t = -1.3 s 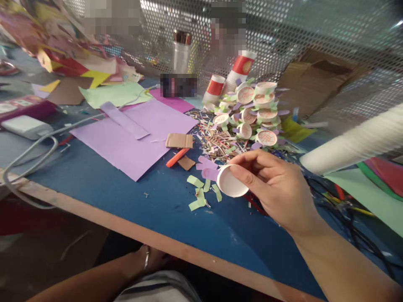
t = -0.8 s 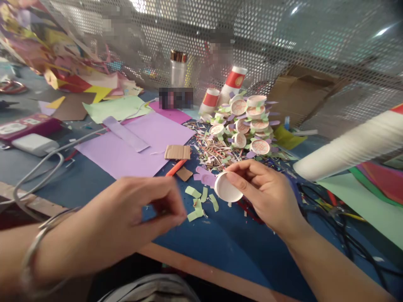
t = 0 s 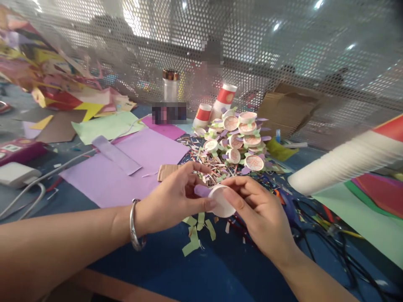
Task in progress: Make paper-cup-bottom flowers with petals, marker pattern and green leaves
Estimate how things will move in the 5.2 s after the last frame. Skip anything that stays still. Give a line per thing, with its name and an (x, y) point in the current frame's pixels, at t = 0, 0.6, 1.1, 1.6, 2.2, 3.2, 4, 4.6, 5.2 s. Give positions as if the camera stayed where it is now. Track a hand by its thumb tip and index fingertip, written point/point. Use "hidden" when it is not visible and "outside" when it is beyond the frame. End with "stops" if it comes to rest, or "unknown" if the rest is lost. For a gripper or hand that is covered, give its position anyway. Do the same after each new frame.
white paper cup bottom with purple tabs: (222, 201) (211, 184) (207, 188) (202, 182) (168, 140) (172, 136) (198, 179) (200, 223) (200, 223)
orange marker pen: (169, 193) (169, 193) (169, 193) (169, 193) (169, 193) (167, 194) (252, 181) (256, 189) (258, 190)
smartphone: (169, 113) (169, 113) (169, 113) (169, 113) (169, 113) (169, 113) (169, 113) (169, 113) (177, 122)
left hand: (221, 201)/(211, 174) (212, 186)/(204, 169) (217, 190)/(210, 187) (208, 186)/(203, 177) (166, 133)/(163, 131) (164, 135)/(158, 126) (193, 172)/(189, 170) (182, 145)/(183, 134) (169, 125)/(165, 122)
right hand: (226, 190)/(223, 188) (235, 189)/(232, 185) (225, 199)/(221, 192) (222, 195)/(220, 190) (271, 173)/(268, 172) (182, 194)/(177, 192) (244, 182)/(243, 181) (251, 191)/(247, 188) (254, 191)/(250, 187)

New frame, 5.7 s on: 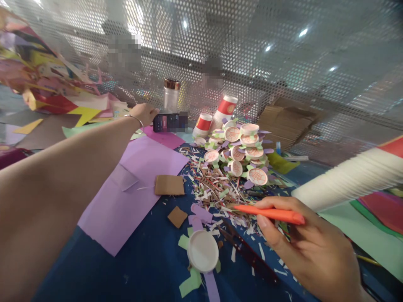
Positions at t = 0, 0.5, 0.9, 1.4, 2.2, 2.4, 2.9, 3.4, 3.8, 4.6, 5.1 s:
orange marker pen: (268, 213) (271, 218) (277, 230) (240, 256) (227, 257) (223, 258) (220, 269) (231, 264) (224, 260) (232, 273) (228, 277)
left hand: (165, 110)/(153, 118) (154, 99)/(153, 102) (200, 189)/(199, 182) outside/(205, 230) (202, 285)/(205, 237) (203, 285)/(205, 237) (207, 287)/(204, 238) stops
right hand: (261, 214)/(257, 207) (264, 216)/(258, 212) (265, 221)/(259, 216) (237, 247)/(231, 246) (228, 248)/(221, 247) (228, 250)/(221, 253) (226, 257)/(219, 263) (234, 253)/(229, 259) (228, 250)/(222, 251) (235, 259)/(231, 267) (234, 260)/(225, 269)

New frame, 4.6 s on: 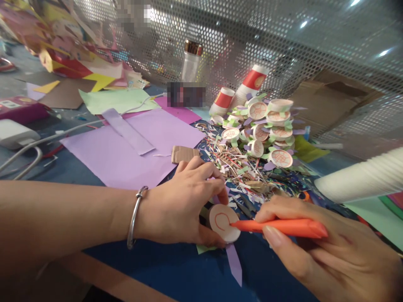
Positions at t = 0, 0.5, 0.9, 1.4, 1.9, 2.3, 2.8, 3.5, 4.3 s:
orange marker pen: (278, 227) (274, 230) (269, 219) (265, 219) (270, 226) (267, 217) (272, 226) (270, 215) (276, 224)
right hand: (266, 223)/(262, 230) (265, 224)/(255, 231) (260, 216)/(253, 217) (252, 217)/(244, 215) (259, 219)/(251, 223) (258, 213)/(251, 217) (261, 220)/(253, 226) (261, 213)/(255, 215) (267, 216)/(259, 223)

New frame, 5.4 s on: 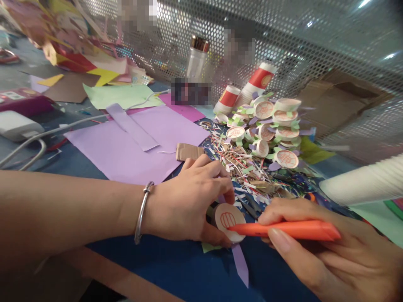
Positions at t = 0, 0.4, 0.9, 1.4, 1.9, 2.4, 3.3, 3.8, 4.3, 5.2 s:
orange marker pen: (284, 230) (278, 225) (280, 219) (286, 215) (279, 227) (285, 219) (285, 227) (287, 222) (287, 216) (280, 220)
right hand: (272, 223)/(266, 229) (268, 218)/(260, 222) (270, 214)/(263, 219) (277, 210)/(274, 215) (269, 220)/(262, 224) (275, 211)/(270, 217) (274, 220)/(268, 226) (277, 214)/(272, 220) (279, 208)/(274, 216) (266, 218)/(259, 211)

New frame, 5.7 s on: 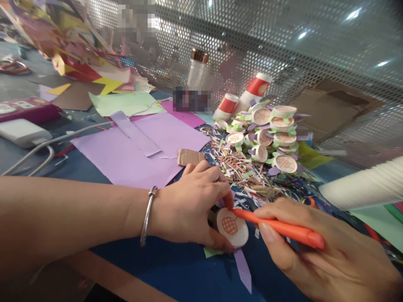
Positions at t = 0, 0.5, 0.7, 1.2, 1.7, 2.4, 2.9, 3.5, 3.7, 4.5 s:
orange marker pen: (278, 226) (280, 230) (281, 231) (270, 226) (279, 230) (278, 230) (276, 229) (276, 227) (277, 222) (284, 228)
right hand: (264, 223)/(257, 218) (272, 226)/(262, 223) (268, 224)/(259, 223) (260, 223)/(250, 219) (269, 226)/(259, 227) (265, 225)/(259, 226) (268, 222)/(261, 230) (266, 217)/(263, 230) (270, 211)/(267, 226) (273, 214)/(273, 234)

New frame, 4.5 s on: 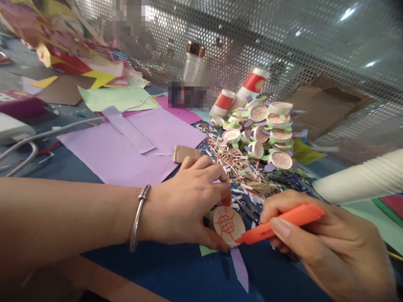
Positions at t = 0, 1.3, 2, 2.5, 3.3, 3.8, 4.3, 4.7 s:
orange marker pen: (281, 225) (286, 222) (283, 220) (269, 225) (271, 220) (280, 239) (283, 230) (282, 229)
left hand: (231, 250)/(226, 209) (228, 247)/(227, 209) (226, 245)/(226, 209) (228, 248)/(225, 208) (229, 249)/(224, 209) (228, 251)/(223, 211) (233, 257)/(233, 206) (237, 254)/(232, 215)
right hand: (270, 211)/(270, 231) (274, 211)/(273, 224) (271, 211)/(263, 214) (260, 221)/(251, 215) (260, 215)/(253, 212) (267, 236)/(253, 230) (269, 216)/(271, 236) (274, 214)/(275, 233)

